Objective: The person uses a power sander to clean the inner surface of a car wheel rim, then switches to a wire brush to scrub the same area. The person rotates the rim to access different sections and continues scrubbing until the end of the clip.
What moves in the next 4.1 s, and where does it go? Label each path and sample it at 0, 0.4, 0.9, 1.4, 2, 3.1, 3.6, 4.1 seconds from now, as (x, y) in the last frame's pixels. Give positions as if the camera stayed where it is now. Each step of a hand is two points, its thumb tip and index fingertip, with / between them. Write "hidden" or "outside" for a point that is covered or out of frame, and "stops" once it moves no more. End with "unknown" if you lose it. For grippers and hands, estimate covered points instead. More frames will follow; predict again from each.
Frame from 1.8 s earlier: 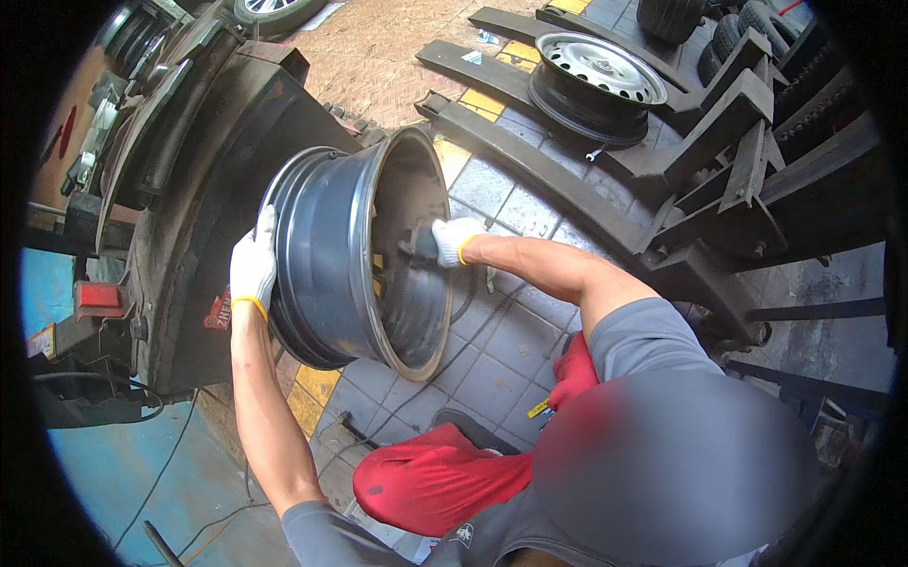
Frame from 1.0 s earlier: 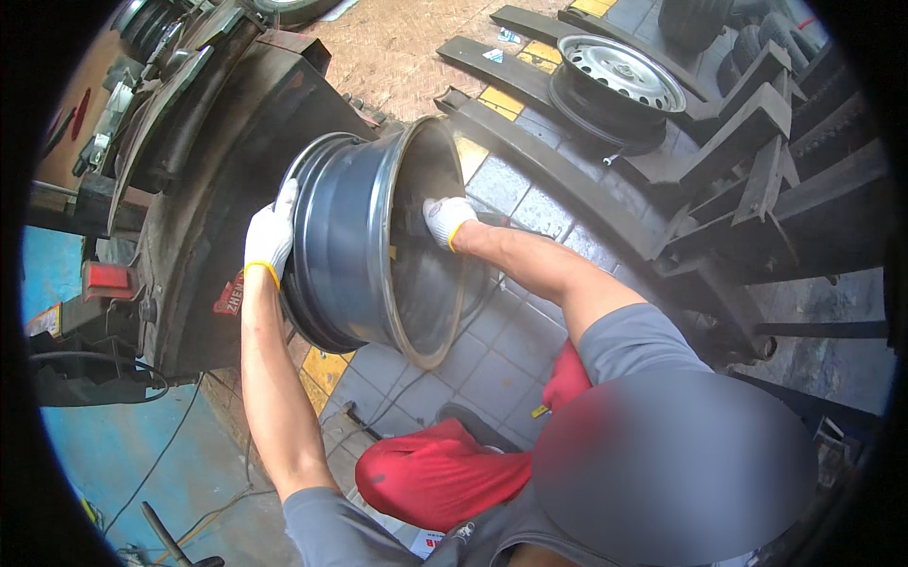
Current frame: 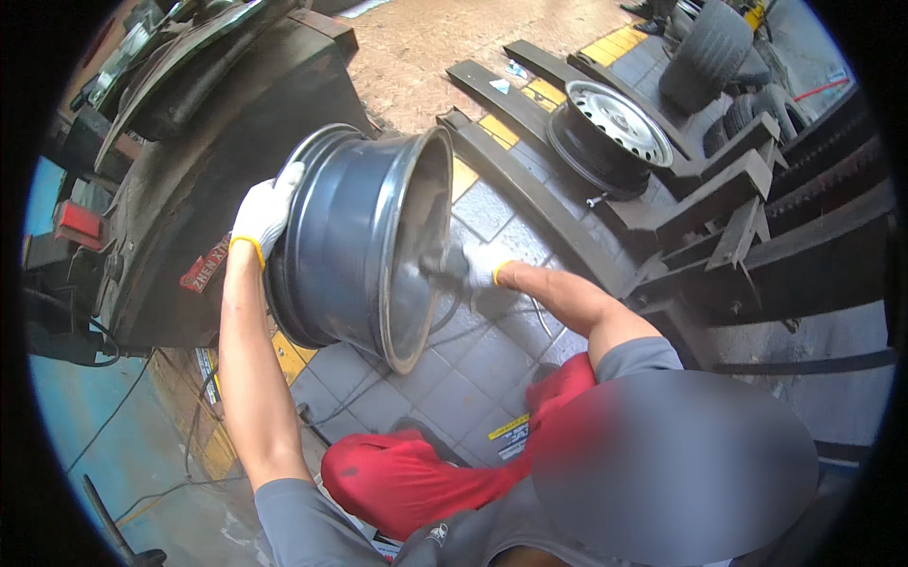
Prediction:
grey alloy wheel rim: (360, 245) (358, 254) (362, 251) (347, 259) (360, 229) stops
corded angle grinder with sanding pad: (460, 265) (461, 262) (451, 243) (445, 259) (444, 245) (456, 276) (443, 253) (420, 250)
left hand: (299, 167)/(287, 190) (299, 171)/(295, 194) (298, 319)/(314, 318) (257, 296)/(280, 319) (265, 217)/(269, 244) (269, 228)/(268, 254) (268, 223)/(268, 251) (263, 220)/(269, 246)
right hand: (469, 277)/(471, 257) (470, 276)/(476, 256) (461, 261)/(468, 248) (453, 276)/(456, 261) (450, 267)/(455, 248) (468, 293)/(468, 271) (450, 273)/(457, 260) (428, 269)/(435, 245)

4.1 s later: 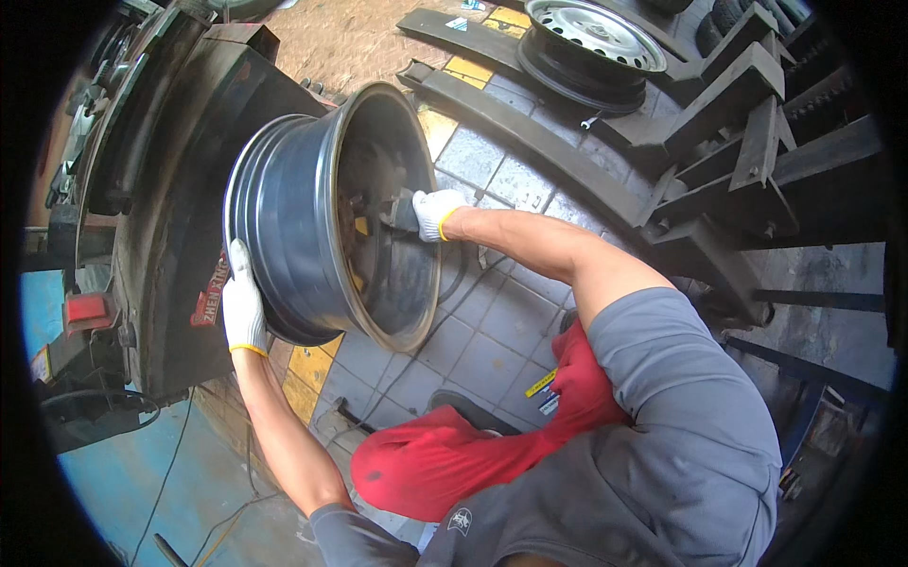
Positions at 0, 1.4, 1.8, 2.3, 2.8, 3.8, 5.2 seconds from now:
grey alloy wheel rim: (333, 220) (334, 212) (334, 213) (333, 225) (335, 242) (341, 228) (340, 227)
corded angle grinder with sanding pad: (411, 214) (406, 206) (425, 201) (429, 209) (423, 224) (410, 214) (386, 197)
left hand: (232, 244)/(253, 261) (235, 243)/(258, 253) (267, 308)/(283, 291) (251, 305)/(271, 294) (233, 243)/(247, 257) (242, 213)/(254, 238) (237, 209)/(248, 234)
right hand: (423, 231)/(426, 204) (416, 211)/(416, 199) (438, 220)/(440, 195) (442, 225)/(446, 205) (440, 237)/(440, 217) (426, 231)/(425, 213) (398, 197)/(399, 189)

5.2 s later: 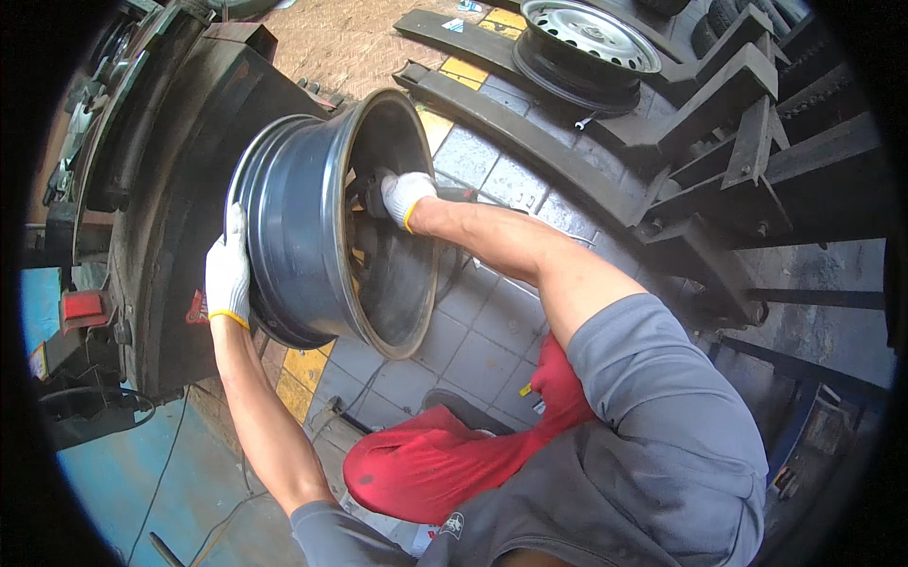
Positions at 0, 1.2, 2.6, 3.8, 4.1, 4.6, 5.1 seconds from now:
grey alloy wheel rim: (335, 227) (330, 232) (332, 246) (330, 250) (329, 253) (340, 237) (334, 229)
corded angle grinder with sanding pad: (380, 197) (381, 222) (389, 244) (381, 240) (380, 237) (395, 203) (411, 240)
left hand: (233, 208)/(244, 233) (229, 216)/(243, 245) (227, 271)/(248, 278) (230, 278)/(248, 282) (230, 271)/(249, 280) (240, 276)/(246, 271) (257, 321)/(274, 307)
right hand: (392, 197)/(394, 189) (397, 238)/(394, 228) (399, 243)/(401, 236) (393, 246)/(392, 236) (394, 238)/(392, 228) (395, 201)/(402, 197) (424, 245)/(427, 230)

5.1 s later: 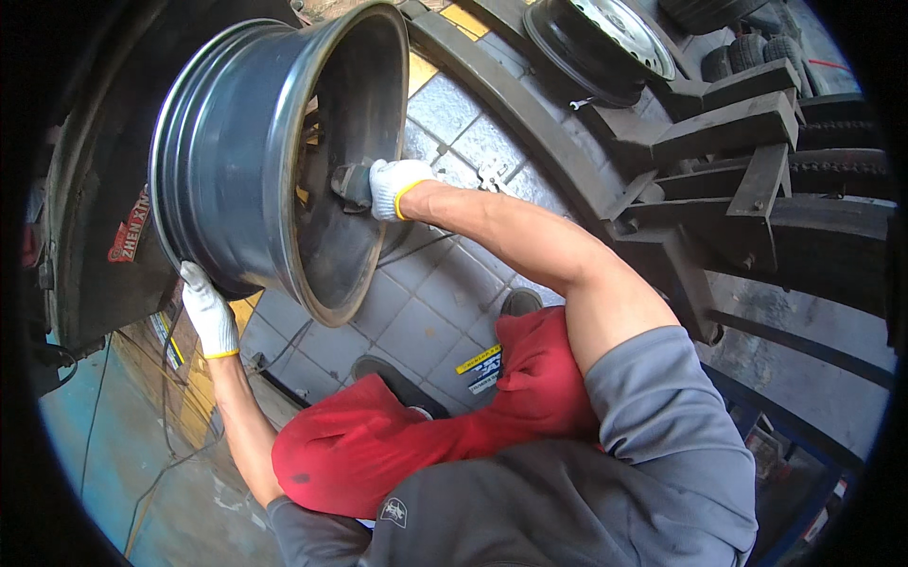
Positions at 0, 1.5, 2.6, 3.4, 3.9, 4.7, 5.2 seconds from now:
grey alloy wheel rim: (281, 163) (282, 178) (283, 171) (246, 160) (246, 160) (243, 181) (253, 178)
corded angle grinder with sanding pad: (365, 187) (368, 227) (553, 154) (251, 291) (195, 400) (226, 349) (230, 337)
left hand: (181, 266)/(201, 248) (158, 163)/(177, 197) (167, 153)/(166, 151) (421, 462)/(250, 335) (224, 455)/(200, 435) (234, 348)/(236, 347) (234, 338)/(238, 338)
right hand: (379, 196)/(385, 180) (389, 237)/(386, 211) (530, 170)/(526, 153) (251, 420)/(259, 287) (204, 305)/(216, 209) (271, 184)/(261, 92) (285, 170)/(269, 81)

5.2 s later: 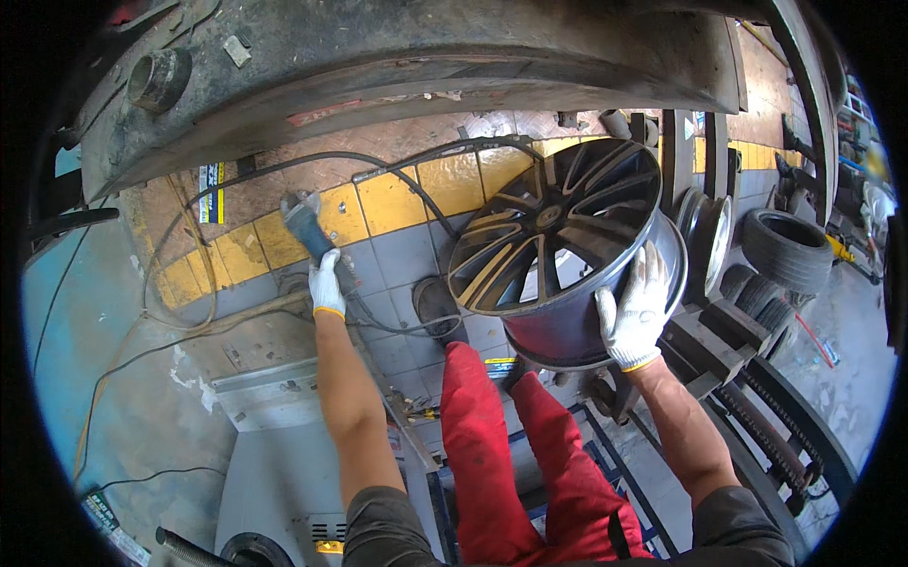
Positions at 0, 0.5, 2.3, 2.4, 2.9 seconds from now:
grey alloy wheel rim: (567, 252) (574, 246) (874, 286) (887, 259) hidden
corded angle grinder with sanding pad: (312, 237) (288, 246) hidden hidden hidden
left hand: (331, 249)/(329, 247) (316, 250)/(294, 256) unknown
right hand: (601, 291)/(642, 247) (590, 294)/(634, 250) (822, 341)/(814, 326) (824, 297)/(825, 288) (802, 76)/(778, 55)

